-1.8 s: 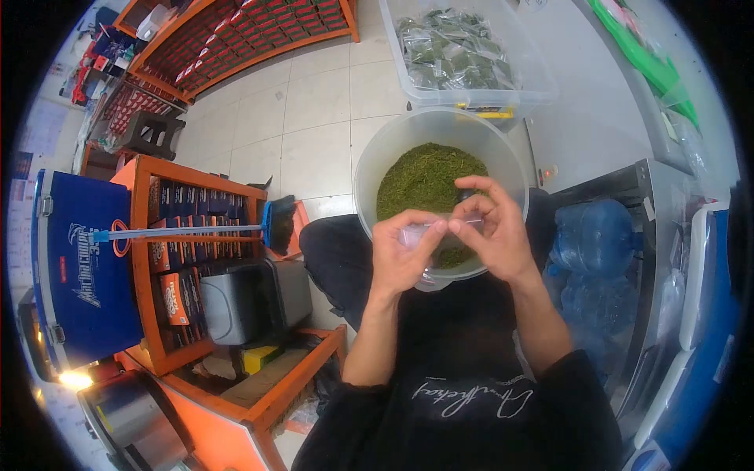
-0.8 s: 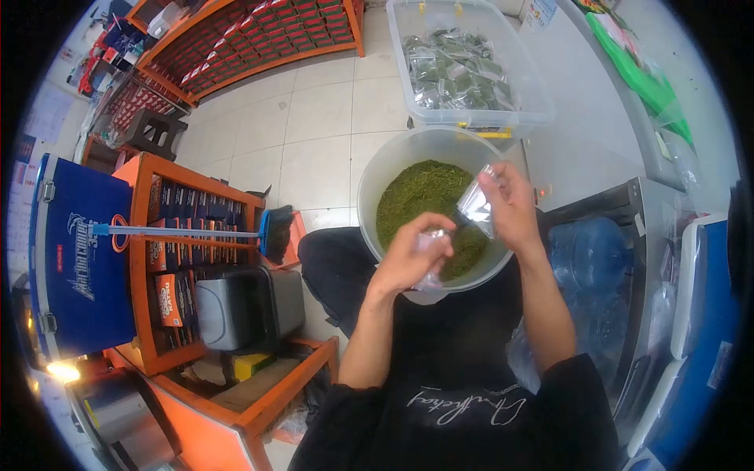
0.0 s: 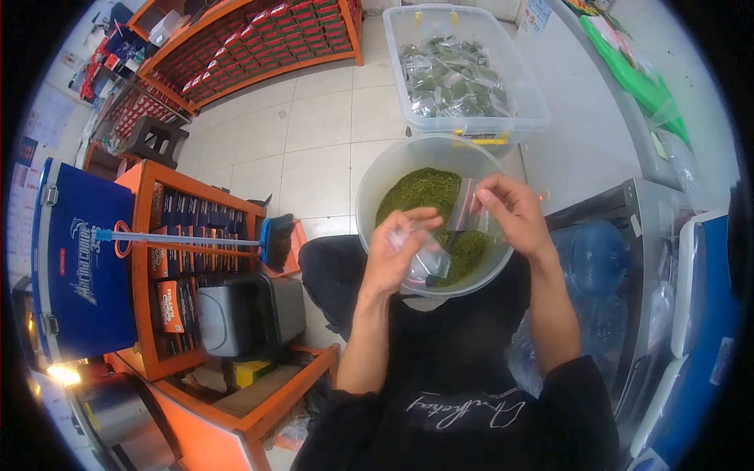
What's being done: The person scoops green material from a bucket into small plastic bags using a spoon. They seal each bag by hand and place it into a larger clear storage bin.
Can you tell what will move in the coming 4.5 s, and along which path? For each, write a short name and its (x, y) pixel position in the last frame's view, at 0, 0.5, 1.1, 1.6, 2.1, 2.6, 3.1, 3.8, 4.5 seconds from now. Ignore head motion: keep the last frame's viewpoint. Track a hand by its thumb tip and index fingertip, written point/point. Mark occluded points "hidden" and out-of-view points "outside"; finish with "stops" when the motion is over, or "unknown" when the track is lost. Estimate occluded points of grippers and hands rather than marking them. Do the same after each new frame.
black long-handled spoon: (447, 250) (447, 250) (447, 250) (447, 250) (447, 250) (446, 234) (445, 223) (491, 225) (458, 263)
bundle of empty plastic bags: (422, 256) (414, 249) (426, 264) (427, 246) (385, 247) (348, 255) (349, 246) (407, 227) (411, 251)
small clear zip bag: (469, 206) (446, 202) (446, 224) (427, 212) (412, 236) (372, 232) (373, 226) (430, 205) (435, 227)
left hand: (431, 221)/(420, 233) (440, 226)/(434, 221) (445, 242)/(441, 240) (438, 227)/(431, 228) (412, 242)/(402, 210) (373, 240)/(356, 207) (372, 234)/(359, 203) (430, 218)/(409, 189) (435, 227)/(423, 208)
right hand: (481, 191)/(476, 193) (447, 216)/(465, 213) (450, 234)/(457, 245) (453, 219)/(463, 224) (442, 222)/(444, 224) (450, 231)/(444, 227) (431, 228)/(429, 232) (478, 216)/(478, 202) (459, 224)/(455, 203)

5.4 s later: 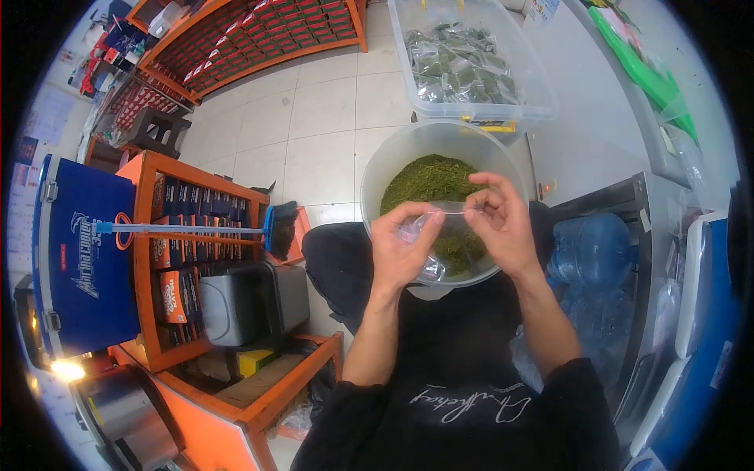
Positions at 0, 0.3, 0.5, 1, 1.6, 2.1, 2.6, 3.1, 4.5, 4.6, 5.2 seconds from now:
black long-handled spoon: (468, 253) (468, 253) (468, 253) (468, 253) hidden hidden hidden hidden (477, 191) (473, 187) (462, 184)
bundle of empty plastic bags: (421, 250) (422, 249) (423, 246) (423, 248) (428, 265) (423, 239) (424, 255) (423, 238) (404, 216) (409, 215) (418, 222)
small clear zip bag: hidden hidden hidden hidden (453, 208) (460, 215) (453, 222) (454, 221) (426, 194) (430, 194) (441, 206)
left hand: (441, 211)/(437, 209) (441, 212)/(440, 213) (444, 214)/(443, 213) (442, 219)/(440, 207) (456, 256)/(453, 202) (454, 220)/(453, 216) (454, 225)/(452, 227) (465, 230)/(454, 189) (429, 203)/(406, 181) (437, 200)/(412, 178) (446, 211)/(426, 188)
right hand: (464, 211)/(470, 173) (466, 209)/(475, 173) (457, 214)/(468, 173) (465, 210)/(474, 182) (461, 176)/(455, 171) (467, 196)/(469, 186) (459, 221)/(466, 233) (465, 208)/(482, 212) (495, 200)/(489, 183) (497, 206)/(489, 186) (463, 212)/(457, 197)

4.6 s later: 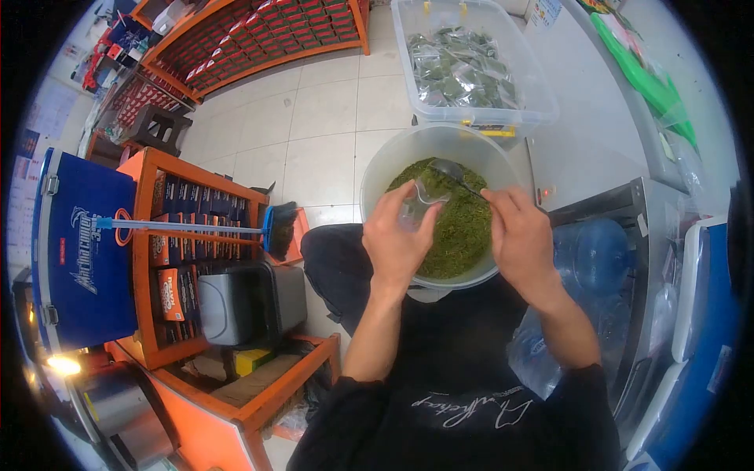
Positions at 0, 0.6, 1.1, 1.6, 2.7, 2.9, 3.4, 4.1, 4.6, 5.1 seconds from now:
black long-handled spoon: (471, 190) (460, 186) (449, 182) stops
bundle of empty plastic bags: (408, 217) (416, 223) (411, 248) (416, 253) (424, 247) (399, 256) (422, 229) (432, 246) (414, 258) (413, 232)
small clear zip bag: (429, 197) (440, 208) (447, 224) (447, 229) hidden hidden hidden hidden hidden hidden
small stack of red-striped zip bags: hidden hidden hidden hidden (458, 184) (459, 218) (449, 205) hidden hidden hidden
small clear zip bag: hidden hidden hidden hidden hidden hidden hidden hidden (472, 211) (451, 190)
left hand: (435, 203)/(412, 181) (445, 214)/(425, 190) (432, 212)/(432, 210) (440, 221)/(438, 218) (433, 194)/(433, 181) (406, 184)/(409, 178) (464, 219)/(448, 196) (448, 231)/(450, 219) (433, 219)/(437, 204) (437, 216)/(433, 212)
right hand: (495, 209)/(487, 189) (461, 214)/(456, 199) (467, 214)/(475, 178) (457, 217)/(463, 188) (485, 181)/(478, 180) (477, 204)/(476, 201) (467, 196)/(460, 196) (448, 211)/(446, 206) (469, 185)/(463, 181) (438, 224)/(452, 217)

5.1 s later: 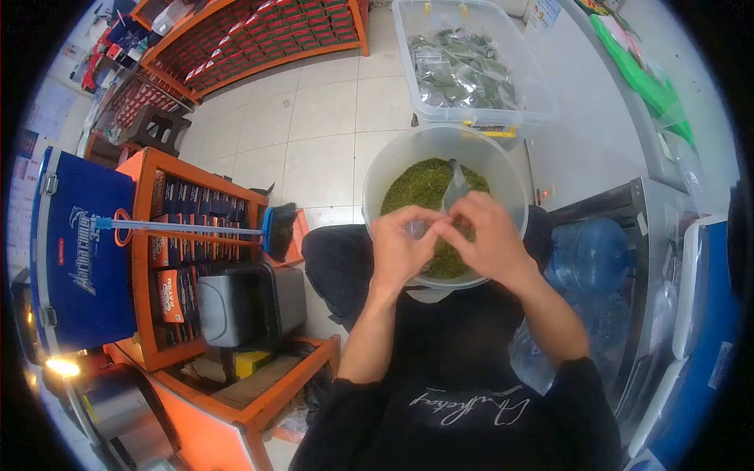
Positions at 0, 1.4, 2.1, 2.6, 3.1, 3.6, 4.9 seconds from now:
black long-handled spoon: (458, 180) (458, 180) (458, 180) (431, 208) (496, 168) (517, 198) (460, 252)
bundle of empty plastic bags: (417, 232) (416, 226) (361, 232) (365, 238) (386, 230) (418, 218) (418, 241)
small clear zip bag: (455, 190) (446, 188) (388, 223) (392, 215) (412, 209) (443, 196) (456, 217)
left hand: (441, 216)/(437, 212) (436, 201)/(420, 203) (403, 234)/(377, 197) (398, 223)/(378, 192) (416, 218)/(401, 187) (448, 206)/(423, 179) (440, 205)/(439, 205)
right hand: (442, 224)/(455, 216) (461, 191)/(476, 205) (452, 207)/(462, 204) (433, 224)/(436, 218) (482, 177)/(477, 180) (486, 188)/(488, 176) (468, 206)/(476, 169)

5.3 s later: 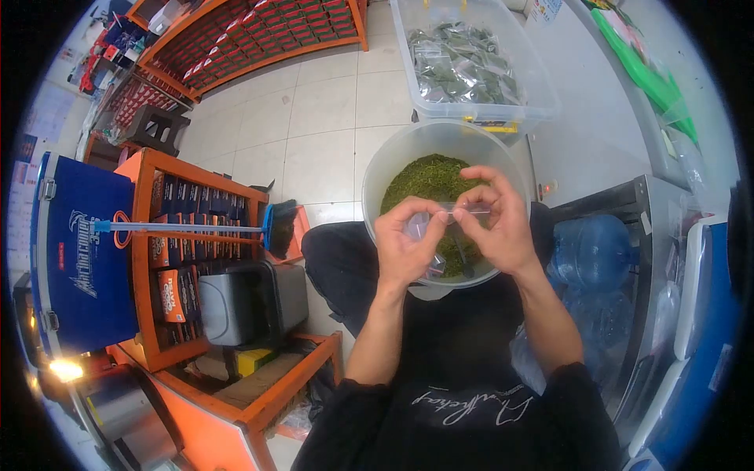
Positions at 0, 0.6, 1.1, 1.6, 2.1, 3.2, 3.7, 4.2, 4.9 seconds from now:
bundle of empty plastic bags: (423, 241) (423, 240) (430, 243) (415, 237) (423, 252) (405, 259) (433, 247) (416, 232) (431, 230)
small clear zip bag: (456, 223) (484, 159) hidden hidden hidden hidden hidden hidden hidden
small clear zip bag: hidden hidden hidden (457, 210) (441, 207) (446, 223) (457, 234) (442, 212) (443, 221)
left hand: (442, 212)/(442, 211) (447, 224)/(437, 192) (460, 233)/(449, 179) (442, 218)/(441, 214) (447, 225)/(440, 224) (427, 218)/(425, 208) (462, 252)/(462, 199) (438, 221)/(436, 184) (447, 222)/(444, 192)
right hand: (456, 212)/(463, 172) (508, 138)/(519, 120) (437, 208)/(440, 201) (459, 186)/(470, 177) (455, 223)/(459, 234) (470, 225)/(481, 235) (470, 233)/(478, 236) (464, 223)/(463, 215) (456, 215)/(466, 207)

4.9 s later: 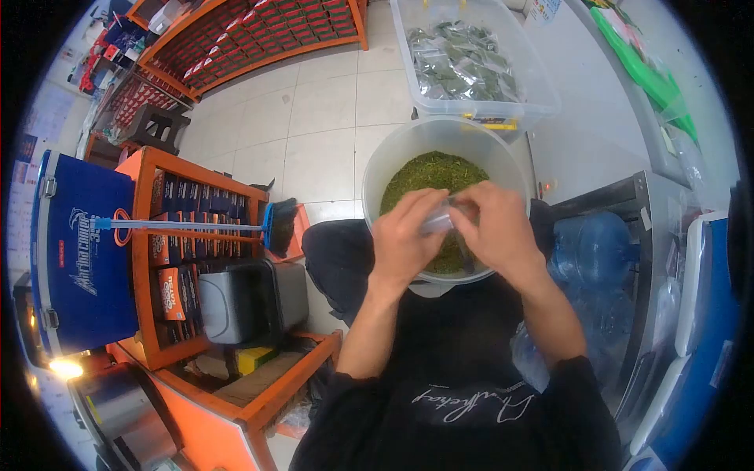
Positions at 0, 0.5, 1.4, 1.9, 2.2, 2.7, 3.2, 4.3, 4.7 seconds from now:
black long-handled spoon: (464, 253) (473, 226) (484, 185) (493, 202) hidden hidden hidden hidden (461, 241)
bundle of empty plastic bags: (431, 225) (345, 227) (403, 214) (408, 206) (417, 225) (424, 243) (431, 246) (442, 267) (425, 238)
small clear zip bag: (443, 215) (377, 213) (426, 199) (433, 193) (448, 210) (461, 223) (460, 221) hidden hidden
small clear zip bag: hidden hidden hidden hidden hidden hidden hidden (486, 173) (471, 197)
left hand: (447, 217)/(444, 187) (387, 216)/(357, 185) (430, 202)/(404, 175) (438, 192)/(416, 175) (450, 212)/(437, 191) (448, 207)/(447, 210) (450, 206)/(451, 206) (471, 253)/(476, 223) (456, 207)/(453, 201)
right hand: (457, 210)/(466, 202) (463, 199)/(462, 191) (492, 192)/(489, 178) (503, 209)/(499, 192) (476, 208)/(476, 199) (481, 211)/(487, 179) (462, 208)/(468, 168) (493, 157)/(495, 155) (469, 180)/(487, 173)

